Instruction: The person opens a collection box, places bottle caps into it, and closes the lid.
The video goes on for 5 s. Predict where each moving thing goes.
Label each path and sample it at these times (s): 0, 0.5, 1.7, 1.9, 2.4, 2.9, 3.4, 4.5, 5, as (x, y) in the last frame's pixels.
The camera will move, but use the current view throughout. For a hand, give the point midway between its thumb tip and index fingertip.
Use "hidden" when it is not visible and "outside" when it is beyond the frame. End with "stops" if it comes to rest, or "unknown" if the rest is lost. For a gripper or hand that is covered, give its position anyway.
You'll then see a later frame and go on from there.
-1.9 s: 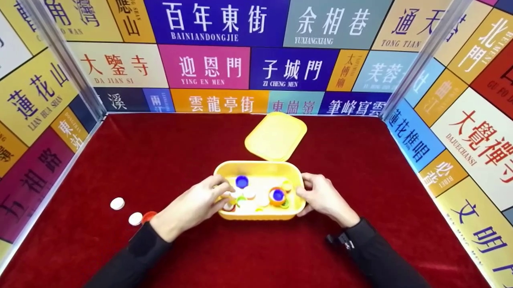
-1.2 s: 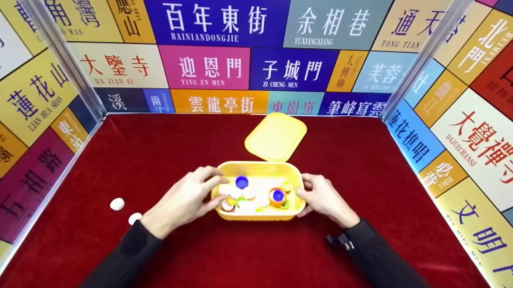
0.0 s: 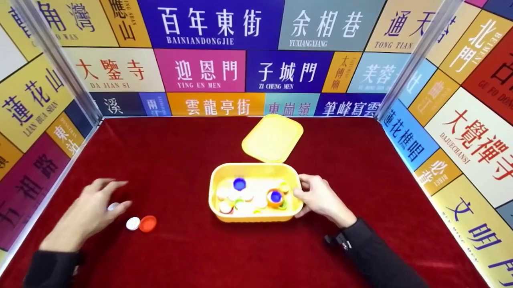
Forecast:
white bottle cap: (113, 207) (112, 207) (155, 182) (172, 178) (220, 186) (232, 194) (236, 199) stops
left hand: (135, 189) (122, 201) (166, 179) (184, 175) (231, 183) (241, 191) (241, 190) (207, 180) (172, 199)

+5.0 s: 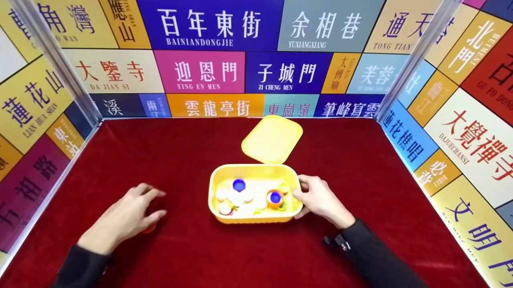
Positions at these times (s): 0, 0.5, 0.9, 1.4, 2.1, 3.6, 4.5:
white bottle cap: hidden (133, 223) (135, 220) (137, 218) (153, 199) (229, 195) (228, 195)
left hand: (171, 200) (159, 217) (153, 218) (149, 216) (167, 196) (239, 194) (237, 191)

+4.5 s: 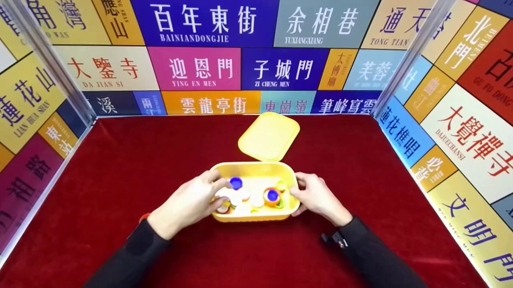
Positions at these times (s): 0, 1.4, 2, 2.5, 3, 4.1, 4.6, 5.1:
red bottle cap: (144, 218) (144, 218) (144, 218) (145, 218) (155, 206) (227, 184) (244, 188) (252, 183)
left hand: (233, 189) (185, 193) (165, 213) (161, 216) (171, 203) (237, 181) (252, 184) (254, 186)

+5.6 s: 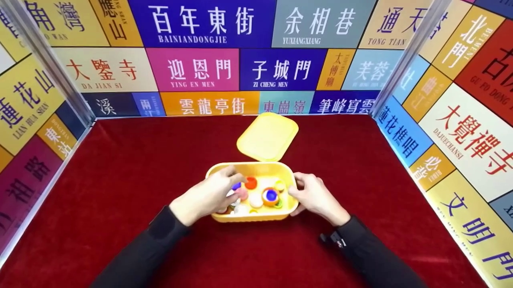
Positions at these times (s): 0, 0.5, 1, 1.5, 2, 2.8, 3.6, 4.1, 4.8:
left hand: (249, 185) (240, 184) (226, 174) (220, 174) stops
right hand: (291, 182) (291, 182) (291, 181) (291, 182) (296, 162) (298, 126) (286, 127) (290, 125) (292, 127)

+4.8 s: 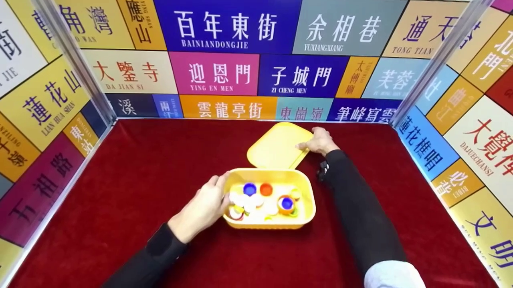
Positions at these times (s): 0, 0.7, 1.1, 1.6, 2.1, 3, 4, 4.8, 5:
yellow plastic box lid: (281, 148) (288, 140) (296, 134) (294, 128) (280, 143) (272, 128) (276, 165) (270, 186) (269, 190)
left hand: (234, 179) (235, 179) (236, 179) (240, 159) (247, 150) (239, 156) (231, 152) (234, 172) (234, 175)
right hand: (310, 134) (317, 129) (325, 127) (327, 121) (317, 131) (315, 137) (313, 150) (306, 172) (307, 177)

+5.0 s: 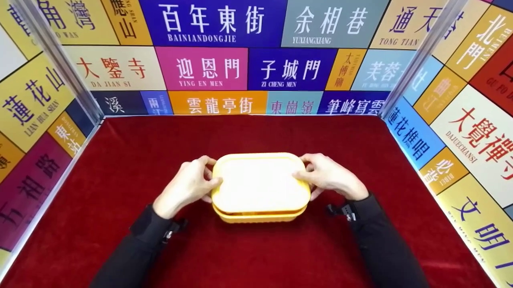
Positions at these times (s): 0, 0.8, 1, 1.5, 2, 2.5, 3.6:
left hand: (225, 170) (225, 177) (226, 178) (228, 172) (256, 178) (256, 177) (241, 176)
right hand: (298, 169) (297, 177) (297, 178) (297, 167) (277, 177) (277, 176) (285, 175)

